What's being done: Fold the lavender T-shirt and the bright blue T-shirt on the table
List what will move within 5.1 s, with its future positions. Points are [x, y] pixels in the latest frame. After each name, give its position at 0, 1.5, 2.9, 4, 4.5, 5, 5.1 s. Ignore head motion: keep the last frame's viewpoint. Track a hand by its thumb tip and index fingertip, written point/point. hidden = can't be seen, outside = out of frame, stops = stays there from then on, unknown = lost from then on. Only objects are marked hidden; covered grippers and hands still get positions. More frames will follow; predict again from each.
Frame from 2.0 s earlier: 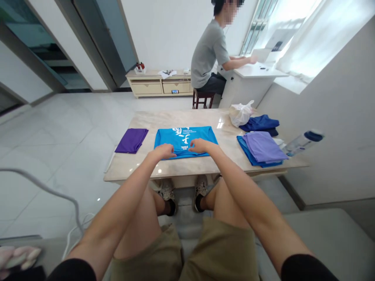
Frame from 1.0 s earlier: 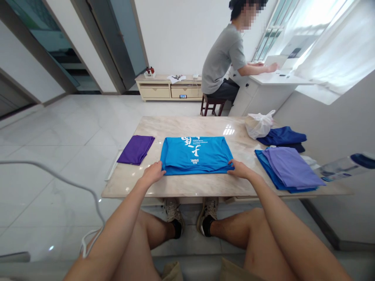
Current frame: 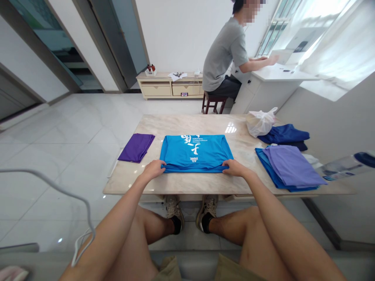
bright blue T-shirt with white print: [196, 153] [195, 153] [196, 157] [193, 158] [191, 163] stops
left hand: [164, 169]/[166, 166] [166, 175]/[166, 174] [227, 171]/[221, 163] [224, 173]/[221, 171] [227, 191]/[217, 180] [217, 187]/[220, 183] [219, 185]/[221, 184]
right hand: [224, 172]/[221, 168] [220, 173]/[219, 174] [229, 162]/[227, 163] [235, 164]/[234, 167] unknown

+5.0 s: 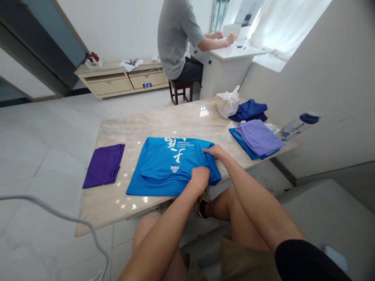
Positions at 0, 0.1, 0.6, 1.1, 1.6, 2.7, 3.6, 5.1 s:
left hand: [205, 179]/[207, 174] [206, 177]/[208, 174] [217, 163]/[201, 168] [206, 162]/[203, 162] [201, 157]/[205, 156] [205, 169]/[207, 167] [202, 169]/[199, 160] [177, 164]/[173, 163]
right hand: [203, 151]/[208, 152] [204, 150]/[208, 152] [199, 147]/[202, 150] [203, 139]/[208, 143] [203, 135]/[205, 137] [204, 135]/[207, 138] [200, 136]/[203, 139] [177, 139]/[178, 142]

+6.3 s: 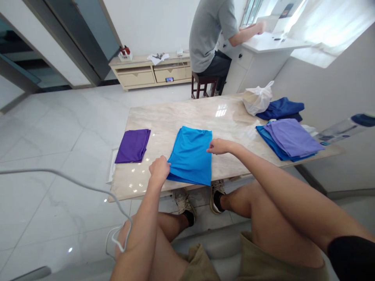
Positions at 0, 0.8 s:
left hand: [168, 164]/[165, 163] [176, 164]/[175, 162]

